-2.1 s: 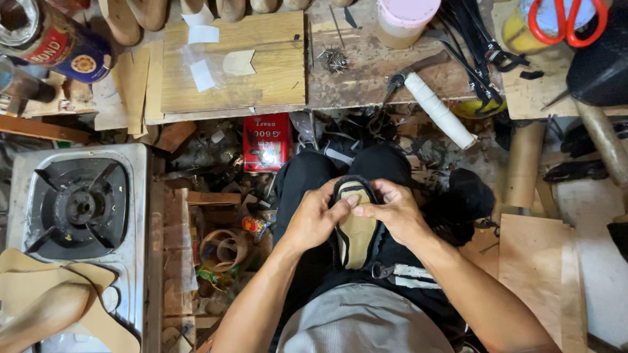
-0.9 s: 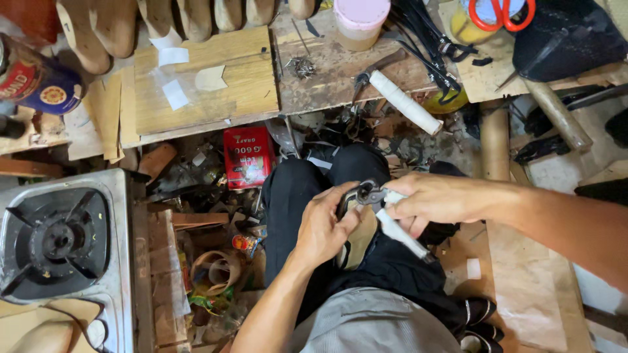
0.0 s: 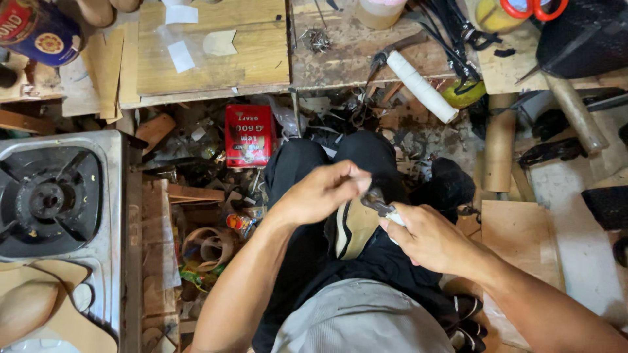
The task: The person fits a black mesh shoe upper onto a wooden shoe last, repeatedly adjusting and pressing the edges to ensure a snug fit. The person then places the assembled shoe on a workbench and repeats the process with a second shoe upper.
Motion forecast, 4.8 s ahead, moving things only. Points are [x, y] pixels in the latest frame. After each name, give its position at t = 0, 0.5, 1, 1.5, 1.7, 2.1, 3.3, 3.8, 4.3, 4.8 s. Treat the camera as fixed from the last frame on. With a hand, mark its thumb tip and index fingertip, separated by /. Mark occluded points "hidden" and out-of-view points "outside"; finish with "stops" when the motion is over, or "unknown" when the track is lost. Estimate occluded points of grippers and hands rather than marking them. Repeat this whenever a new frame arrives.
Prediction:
wooden shoe last with black mesh upper: [355, 224] [352, 221] [350, 215] [321, 196] [320, 184] [329, 187] [320, 222] [364, 260] [357, 260] [357, 240]
lasting pliers with white wrapped handles: [392, 217] [381, 211] [385, 214] [396, 266] stops
left hand: [370, 184]/[374, 180] [343, 202]/[351, 176] [344, 199]/[350, 163] [303, 183]/[294, 151] [279, 165]/[260, 128] [266, 172]/[229, 138] [285, 209]/[292, 194] [335, 241]/[337, 214] [324, 223]/[320, 228] [328, 198]/[326, 206]
right hand: [384, 223]/[395, 232] [369, 214]/[374, 216] [363, 220]/[368, 221] [402, 237]/[398, 221] [393, 203]/[364, 204] [393, 220]/[373, 195] [377, 267]/[369, 230] [395, 227]/[397, 221] [385, 222]/[388, 218] [372, 195]/[376, 197]

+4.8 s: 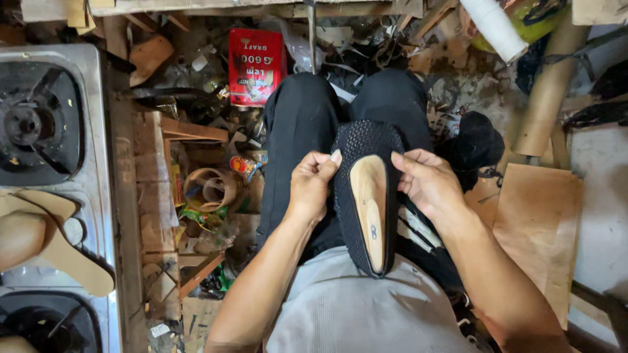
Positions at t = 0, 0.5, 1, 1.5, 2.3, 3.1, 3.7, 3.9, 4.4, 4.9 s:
wooden shoe last with black mesh upper: [368, 196] [365, 208] [362, 215] [366, 205] [367, 211] [370, 183] [380, 194] [382, 192] [378, 198] [360, 197]
left hand: [341, 147]/[338, 156] [335, 162]/[333, 171] [331, 171]/[329, 178] [338, 159]/[336, 166] [339, 164]/[336, 172] [341, 135]/[340, 143] [345, 151]/[342, 161] [343, 159]/[336, 140] [388, 250]/[440, 259] [364, 192]/[369, 126]
right hand: [392, 148]/[396, 150] [394, 159]/[399, 162] [392, 162]/[394, 165] [392, 151]/[393, 154] [394, 156]/[397, 159] [388, 123]/[388, 132] [394, 170]/[393, 136] [399, 167]/[402, 137] [391, 160]/[380, 143] [409, 178]/[412, 154]

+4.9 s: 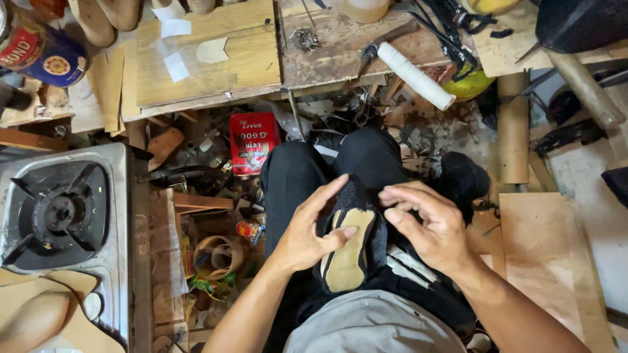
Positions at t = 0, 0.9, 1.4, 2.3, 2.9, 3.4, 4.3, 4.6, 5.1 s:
wooden shoe last with black mesh upper: [350, 238] [352, 244] [354, 247] [344, 241] [344, 239] [368, 243] [354, 244] [364, 248] [347, 237]
left hand: [353, 233]/[346, 176] [361, 258]/[361, 196] [362, 260]/[358, 196] [352, 231]/[346, 178] [352, 224]/[341, 173] [374, 268]/[367, 205] [374, 277]/[385, 237] [334, 273]/[315, 249] [301, 234]/[310, 220]
right hand: [390, 214]/[387, 193] [383, 233]/[375, 215] [388, 237]/[376, 220] [362, 210]/[362, 190] [366, 210]/[365, 188] [389, 222]/[376, 218] [391, 262]/[400, 237] [405, 261]/[413, 237] [396, 282]/[411, 259]

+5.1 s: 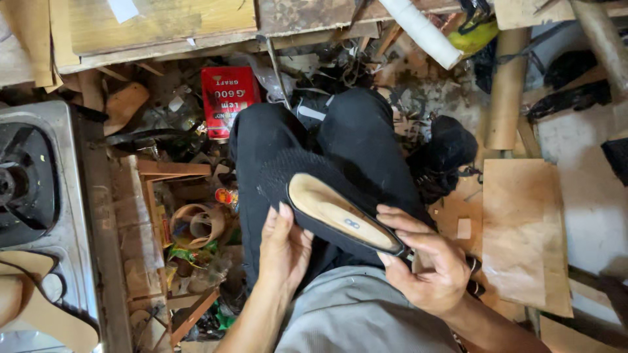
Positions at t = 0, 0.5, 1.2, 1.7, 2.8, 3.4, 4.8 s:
wooden shoe last with black mesh upper: [334, 209] [330, 215] [340, 249] [358, 245] [354, 245] [354, 232] [355, 213]
left hand: [284, 205]/[294, 190] [283, 199]/[297, 197] [301, 219]/[314, 214] [320, 208]/[334, 199] [316, 214]/[311, 213] [320, 187]/[319, 196] [319, 168]/[320, 177]
right hand: [383, 256]/[401, 234] [368, 276]/[392, 258] outside/[381, 304] [393, 203]/[393, 194] [389, 198]/[392, 195] [375, 180]/[378, 181] [369, 163]/[369, 168]

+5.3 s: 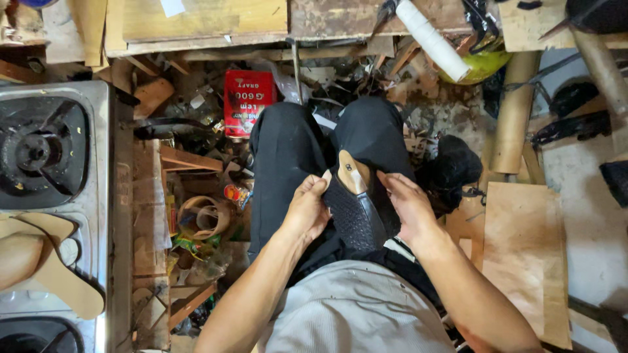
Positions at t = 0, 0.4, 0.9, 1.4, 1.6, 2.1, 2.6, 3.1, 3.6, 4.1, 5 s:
wooden shoe last with black mesh upper: [357, 201] [369, 207] [377, 181] [338, 216] [342, 215] [347, 214] [338, 199] [346, 187] [326, 183] [324, 205] [328, 196]
left hand: [329, 169]/[328, 179] [331, 177]/[328, 182] [331, 199]/[314, 152] [351, 197]/[357, 146] [360, 198]/[365, 147] [368, 196]/[370, 147] [345, 182]/[341, 118] [365, 204]/[362, 173] [313, 187]/[311, 159] [307, 183]/[308, 161] [332, 204]/[312, 142]
right hand: [383, 171]/[375, 171] [377, 228]/[396, 169] [380, 187]/[380, 148] [363, 192]/[363, 164] [373, 182]/[377, 161] [384, 170]/[383, 158] [398, 178]/[399, 155] [353, 201]/[356, 165] [316, 197]/[327, 154] [327, 205]/[327, 162] [355, 196]/[341, 152]

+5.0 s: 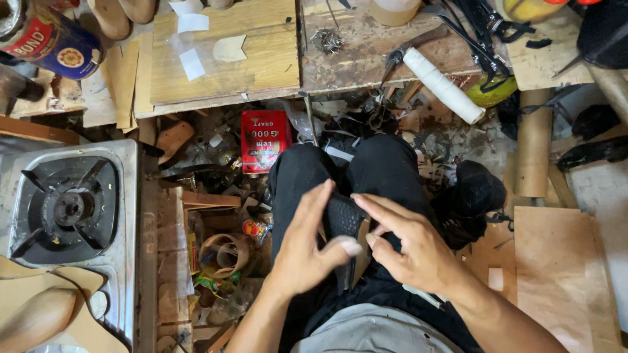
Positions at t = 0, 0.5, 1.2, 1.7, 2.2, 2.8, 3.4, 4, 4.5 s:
wooden shoe last with black mesh upper: [346, 240] [349, 243] [352, 241] [356, 242] [363, 246] [365, 260] [384, 283] [362, 243] [360, 245]
left hand: [351, 248]/[328, 187] [352, 242]/[353, 195] [359, 241]/[361, 197] [360, 252]/[364, 204] [370, 266]/[374, 221] [366, 282]/[368, 226] [394, 314]/[363, 242] [394, 284]/[414, 273] [367, 317]/[331, 262]
right hand: [374, 240]/[357, 196] [370, 221]/[362, 204] [381, 218]/[370, 204] [387, 234]/[373, 221] [391, 254]/[384, 240] [389, 269]/[384, 245] [413, 289]/[401, 260] [401, 280]/[404, 247] [398, 276]/[405, 246]

